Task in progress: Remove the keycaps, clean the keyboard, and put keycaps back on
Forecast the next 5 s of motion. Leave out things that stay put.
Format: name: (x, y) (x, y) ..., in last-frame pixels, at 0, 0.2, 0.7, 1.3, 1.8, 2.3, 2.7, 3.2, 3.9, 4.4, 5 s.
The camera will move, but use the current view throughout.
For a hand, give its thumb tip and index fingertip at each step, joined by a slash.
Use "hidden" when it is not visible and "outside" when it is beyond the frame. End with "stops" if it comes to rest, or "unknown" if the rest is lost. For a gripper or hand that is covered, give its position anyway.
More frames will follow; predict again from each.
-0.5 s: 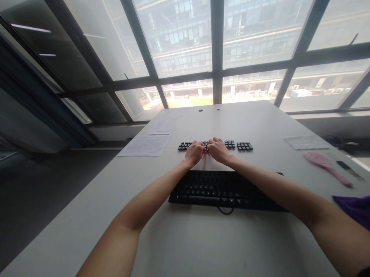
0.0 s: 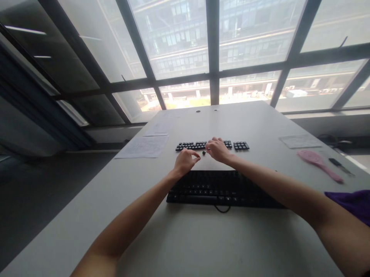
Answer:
small black keycap: (199, 158) (199, 163) (211, 182) (214, 186) (215, 190) hidden hidden hidden hidden hidden hidden
small black keycap: (204, 153) (203, 154) (213, 167) (217, 185) (218, 190) hidden hidden hidden hidden hidden hidden
small black keycap: hidden hidden hidden hidden hidden hidden (209, 150) (209, 149) (206, 151) (223, 184) (225, 189)
small black keycap: hidden hidden hidden hidden hidden hidden (212, 150) (212, 149) (218, 144) (229, 183) (229, 187)
left hand: (200, 159)/(200, 158) (199, 163)/(199, 163) (211, 182)/(214, 182) (214, 187)/(217, 189) (216, 190)/(216, 193) (215, 192)/(216, 196) (208, 161)/(210, 159) (209, 150)/(210, 152) (205, 152)/(206, 152) (223, 185)/(223, 185) (225, 187)/(227, 191)
right hand: (207, 151)/(207, 152) (203, 154)/(203, 154) (213, 167)/(212, 168) (220, 187)/(217, 188) (219, 191)/(219, 196) (220, 191)/(221, 198) (221, 162)/(216, 161) (212, 150)/(213, 152) (218, 144)/(217, 147) (232, 183)/(232, 184) (231, 186)/(229, 190)

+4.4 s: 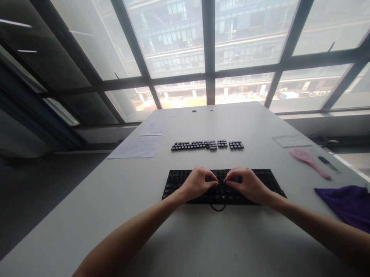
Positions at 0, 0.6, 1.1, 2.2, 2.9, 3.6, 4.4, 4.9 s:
small black keycap: (224, 182) (224, 185) (224, 185) (231, 171) (224, 185) (225, 189) hidden hidden
left hand: (218, 183)/(219, 183) (220, 186)/(222, 190) (221, 187)/(222, 190) (221, 188)/(221, 190) (221, 187)/(221, 190) (223, 189)/(221, 193) (222, 187)/(223, 189) (221, 188)/(223, 189)
right hand: (227, 182)/(227, 182) (226, 184)/(224, 188) (226, 185)/(224, 189) (233, 171)/(233, 172) (226, 185)/(224, 186) (226, 189)/(226, 194) (219, 152)/(217, 151) (216, 149)/(215, 152)

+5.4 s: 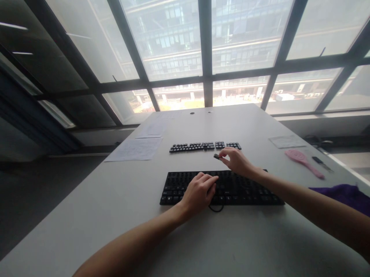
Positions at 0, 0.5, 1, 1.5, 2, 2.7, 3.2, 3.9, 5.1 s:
wide black keycap: (217, 156) (231, 182) (230, 184) (231, 186) (231, 186) (231, 192) (231, 192) (231, 192) hidden
left hand: (215, 186)/(221, 179) (223, 188)/(228, 180) (224, 192)/(230, 184) (225, 194)/(231, 185) (224, 194)/(231, 185) (226, 195)/(231, 189) (228, 196)/(232, 189) (226, 154)/(227, 151) (257, 177)/(256, 177)
right hand: (221, 158)/(220, 159) (236, 185)/(234, 186) (235, 184)/(232, 188) (235, 185)/(231, 189) (236, 185)/(232, 191) (238, 191)/(234, 194) (238, 190)/(237, 195) (244, 151)/(241, 150) (263, 172)/(262, 173)

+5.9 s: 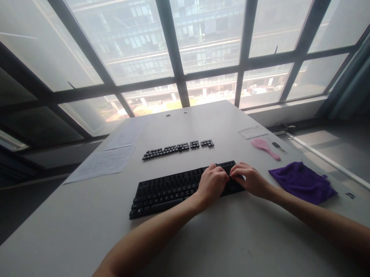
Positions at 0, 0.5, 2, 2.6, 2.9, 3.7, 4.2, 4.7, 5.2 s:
small black keycap: hidden hidden (209, 146) (231, 172) (237, 174) hidden hidden hidden hidden
long black keycap: (212, 144) (212, 144) (212, 145) (232, 158) (239, 167) (240, 168) (238, 171) stops
left hand: (228, 178)/(229, 181) (230, 182)/(228, 185) (211, 147)/(211, 147) (231, 172)/(232, 168) (237, 176)/(239, 174) (236, 177)/(239, 181) (238, 183)/(237, 182) (234, 180)/(238, 176) (243, 186)/(238, 167)
right hand: (233, 177)/(232, 180) (234, 179)/(234, 184) (212, 144)/(212, 145) (235, 161)/(231, 157) (241, 169)/(236, 165) (241, 171)/(236, 168) (240, 174)/(237, 171) stops

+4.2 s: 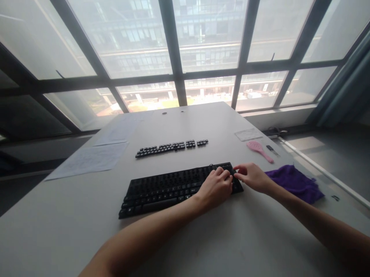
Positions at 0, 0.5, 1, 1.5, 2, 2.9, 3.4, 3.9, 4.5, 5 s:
medium black keycap: hidden hidden hidden hidden hidden hidden (136, 159) (134, 163) (123, 196) (122, 200)
small black keycap: hidden hidden hidden hidden hidden hidden (140, 158) (138, 161) (132, 194) (132, 196)
left hand: (233, 184)/(231, 183) (229, 181)/(233, 177) (238, 187)/(233, 168) (238, 188)/(233, 168) (238, 187)/(232, 167) (130, 155)/(132, 154) (137, 158)/(139, 157) (135, 163)/(136, 162) (123, 197)/(126, 197) (122, 201)/(128, 202)
right hand: (235, 175)/(232, 172) (235, 176)/(232, 173) (233, 175)/(231, 173) (233, 172)/(232, 174) (231, 170)/(235, 169) (167, 155)/(168, 158) (140, 158)/(142, 159) (138, 159)/(139, 162) (134, 195)/(133, 196) (134, 196)/(133, 200)

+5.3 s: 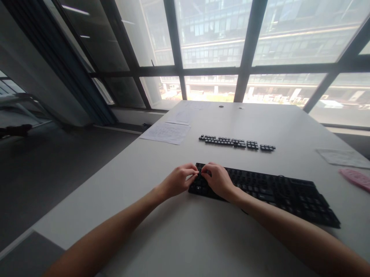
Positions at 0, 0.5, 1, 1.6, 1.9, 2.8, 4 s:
small black keycap: hidden hidden hidden (207, 142) (207, 142) (201, 149) (210, 172)
small black keycap: hidden hidden hidden (210, 142) (210, 142) (206, 148) (214, 173)
left hand: (197, 176)/(200, 178) (199, 177)/(201, 181) (199, 176)/(201, 177) (204, 142)/(207, 140) (207, 142)/(208, 143) (203, 150)/(202, 147) (209, 174)/(214, 173)
right hand: (203, 174)/(201, 175) (203, 175)/(204, 181) (203, 176)/(203, 179) (213, 141)/(211, 143) (210, 141)/(209, 143) (208, 148)/(206, 148) (216, 174)/(214, 174)

